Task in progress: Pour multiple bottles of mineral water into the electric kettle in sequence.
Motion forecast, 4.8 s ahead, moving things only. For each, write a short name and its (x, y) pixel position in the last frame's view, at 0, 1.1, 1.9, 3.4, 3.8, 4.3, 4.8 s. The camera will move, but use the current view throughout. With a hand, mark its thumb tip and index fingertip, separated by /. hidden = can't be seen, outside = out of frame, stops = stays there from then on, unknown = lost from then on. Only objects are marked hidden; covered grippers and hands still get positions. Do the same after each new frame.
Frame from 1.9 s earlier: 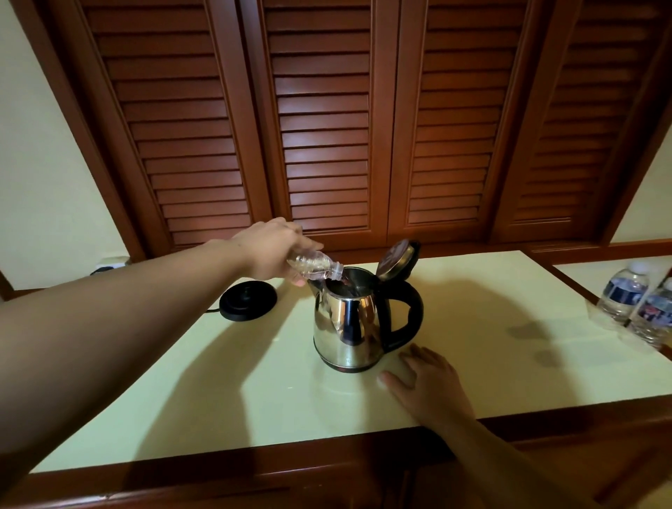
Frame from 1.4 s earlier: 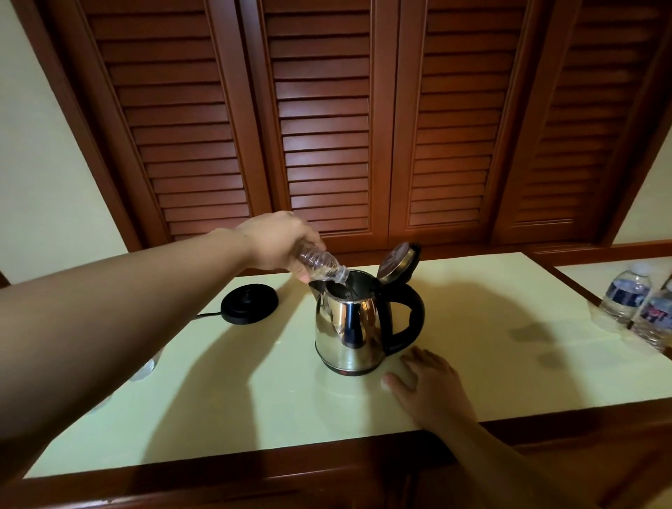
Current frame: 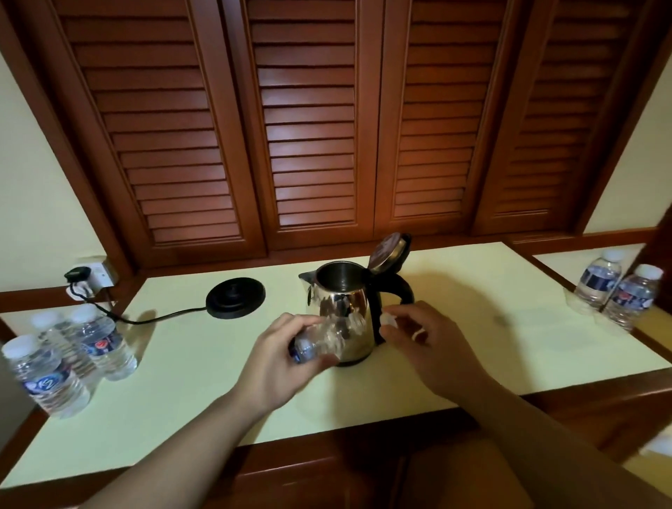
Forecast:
clear water bottle with low blue label: (320, 341) (482, 352) (625, 332) outside hidden hidden hidden
clear water bottle with blue label: (49, 380) (49, 380) (49, 380) (49, 380) (49, 380) (49, 380) (61, 372)
white bottle cap: (387, 320) (510, 350) (654, 313) outside hidden hidden hidden
white bottle cap: (21, 347) (21, 347) (21, 347) (21, 347) (21, 347) (21, 347) (41, 348)
left hand: (337, 360)/(329, 324) (470, 374)/(459, 332) (543, 361)/(516, 325) (410, 390)/(405, 360) (235, 413)/(234, 384) (65, 415)/(30, 415) (86, 369)/(47, 364)
right hand: (384, 329)/(381, 315) (492, 337)/(494, 352) (610, 319)/(617, 317) (448, 354)/(447, 340) (258, 408)/(258, 375) (202, 413)/(217, 377) (209, 408)/(219, 373)

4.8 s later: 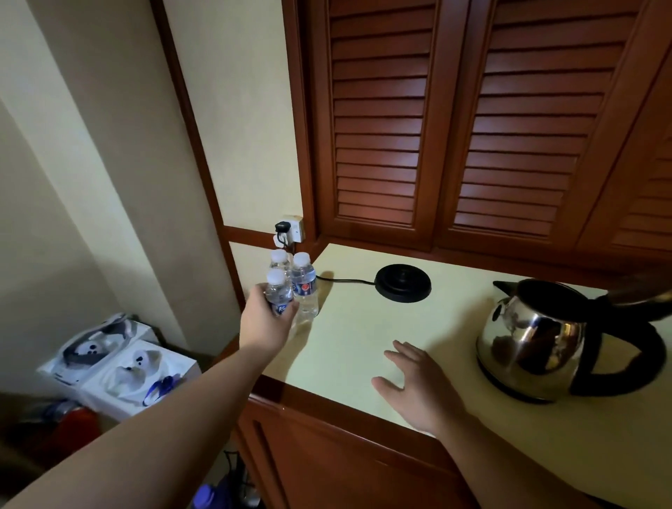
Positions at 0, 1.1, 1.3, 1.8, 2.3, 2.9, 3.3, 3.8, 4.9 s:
clear water bottle with blue label: (279, 298) (412, 350) (412, 351) (417, 352) (419, 350) (440, 341) (476, 290) (486, 259) (491, 259)
white bottle cap: (276, 276) (417, 314) (418, 314) (421, 315) (484, 381) (493, 404) (499, 419) stops
left hand: (296, 303)/(275, 290) (429, 363)/(416, 340) (430, 365)/(417, 339) (434, 369)/(421, 342) (436, 366)/(426, 339) (461, 361)/(444, 331) (498, 316)/(482, 280) (487, 283)/(498, 242) (488, 284)/(506, 249)
right hand: (374, 375)/(384, 348) (412, 320)/(408, 309) (410, 322)/(410, 293) (405, 325)/(423, 314) (476, 388)/(473, 365) (554, 423)/(577, 412) (557, 421)/(580, 395) (560, 425)/(583, 401) (563, 423)/(584, 397)

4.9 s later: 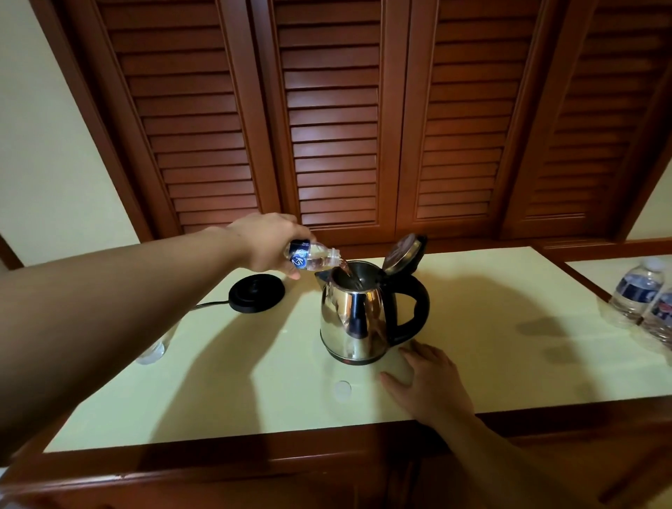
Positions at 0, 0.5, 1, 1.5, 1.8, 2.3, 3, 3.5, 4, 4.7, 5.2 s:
clear water bottle with blue label: (303, 255) (315, 256) (325, 246) (320, 244) (284, 286) (276, 363) (372, 362) (463, 355) (541, 327) (621, 291) (618, 289)
white bottle cap: (342, 389) (342, 389) (342, 389) (342, 389) (342, 389) (335, 364) (412, 354) (496, 360) (544, 301) (633, 264) (628, 264)
left hand: (302, 277)/(314, 243) (308, 274)/(323, 241) (316, 265)/(331, 234) (320, 262)/(318, 233) (299, 306)/(276, 282) (293, 383)/(281, 355) (382, 388)/(378, 348) (465, 382)/(457, 341) (535, 345)/(521, 325) (623, 307)/(593, 277) (516, 359)/(512, 344)
right hand: (384, 372)/(400, 345) (384, 373)/(400, 347) (383, 373)/(400, 346) (382, 373)/(399, 348) (379, 371)/(390, 367) (327, 369)/(333, 362) (409, 350)/(411, 362) (491, 337)/(494, 348) (593, 354)/(596, 343) (598, 361)/(594, 352) (534, 352)/(532, 346)

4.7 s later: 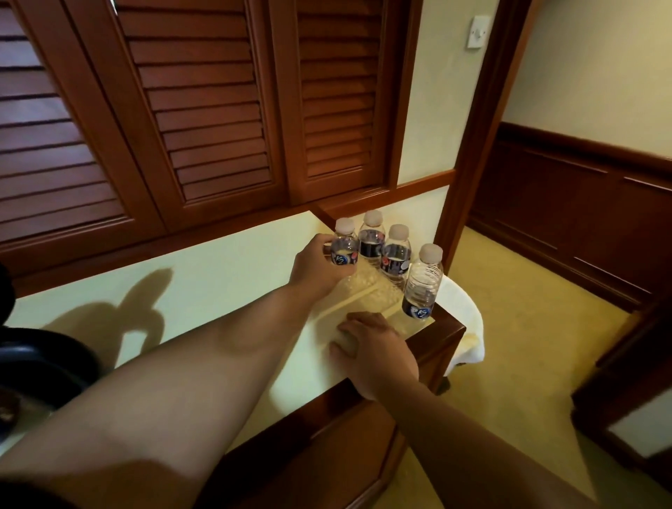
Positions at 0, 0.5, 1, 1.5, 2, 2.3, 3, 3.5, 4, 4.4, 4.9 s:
left hand: (358, 267)/(335, 240) (246, 373)/(242, 354) outside outside outside outside outside outside outside outside outside
right hand: (331, 339)/(337, 324) (264, 357)/(273, 343) outside outside outside outside outside outside outside outside (23, 493)/(88, 410)

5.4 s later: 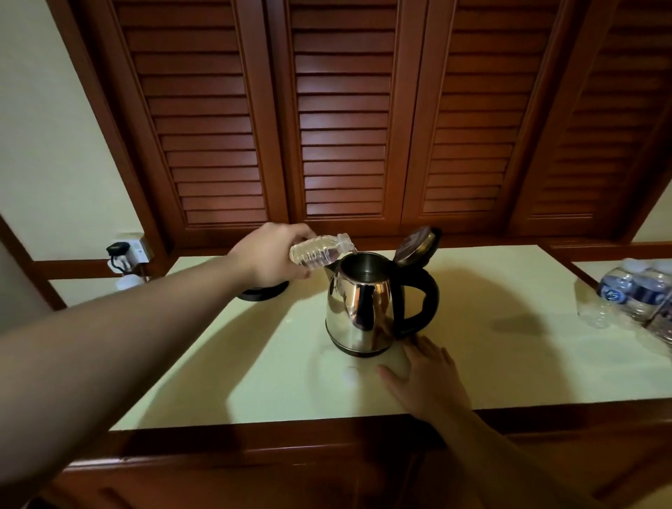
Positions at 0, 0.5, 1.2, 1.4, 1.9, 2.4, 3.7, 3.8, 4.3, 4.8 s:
clear ribbed water bottle without label: (313, 252) (314, 243) (318, 248) (318, 246) (327, 239) (336, 224) (338, 361) (355, 362) (464, 361) (548, 352)
white bottle cap: (352, 375) (352, 375) (352, 375) (352, 375) (352, 375) (352, 375) (384, 344) (401, 347) (505, 359) (587, 349)
left hand: (312, 275)/(316, 241) (309, 259)/(323, 228) (311, 263)/(329, 231) (311, 262)/(326, 232) (317, 254)/(328, 223) (328, 234)/(344, 202) (344, 382)/(342, 346) (360, 383)/(360, 347) (457, 385)/(454, 340) (541, 381)/(533, 333)
right hand: (383, 362)/(402, 331) (383, 364)/(401, 332) (384, 363)/(402, 332) (385, 364)/(401, 333) (385, 364)/(402, 335) (385, 364)/(401, 335) (387, 350)/(380, 335) (404, 348)/(396, 341) (502, 337)/(513, 369) (591, 339)/(594, 348)

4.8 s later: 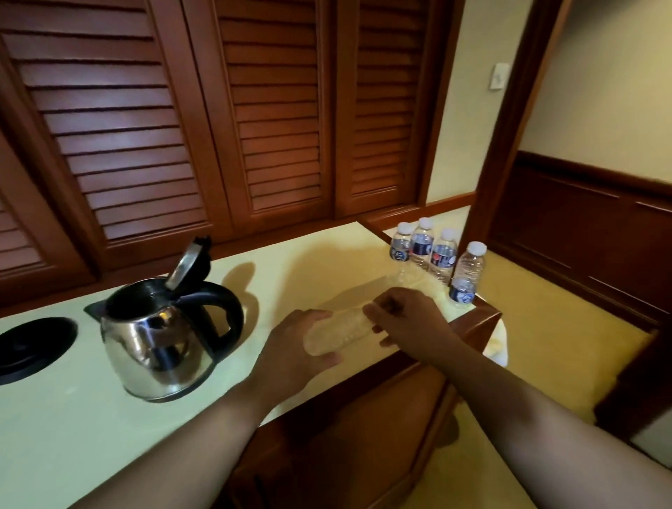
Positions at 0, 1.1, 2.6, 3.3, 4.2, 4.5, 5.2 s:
clear ribbed water bottle without label: (338, 330) (426, 276) hidden hidden hidden hidden (387, 288)
white bottle cap: hidden hidden outside outside outside (35, 384) (205, 406)
left hand: (343, 355)/(332, 313) (335, 349)/(324, 313) outside (10, 483)/outside (66, 466)/(60, 432) (74, 465)/(64, 433) (77, 437)/(52, 410)
right hand: (367, 306)/(373, 312) (404, 247)/(417, 230) outside/(17, 447) outside outside/(2, 423) (32, 391)/(17, 368) (201, 398)/(228, 372)

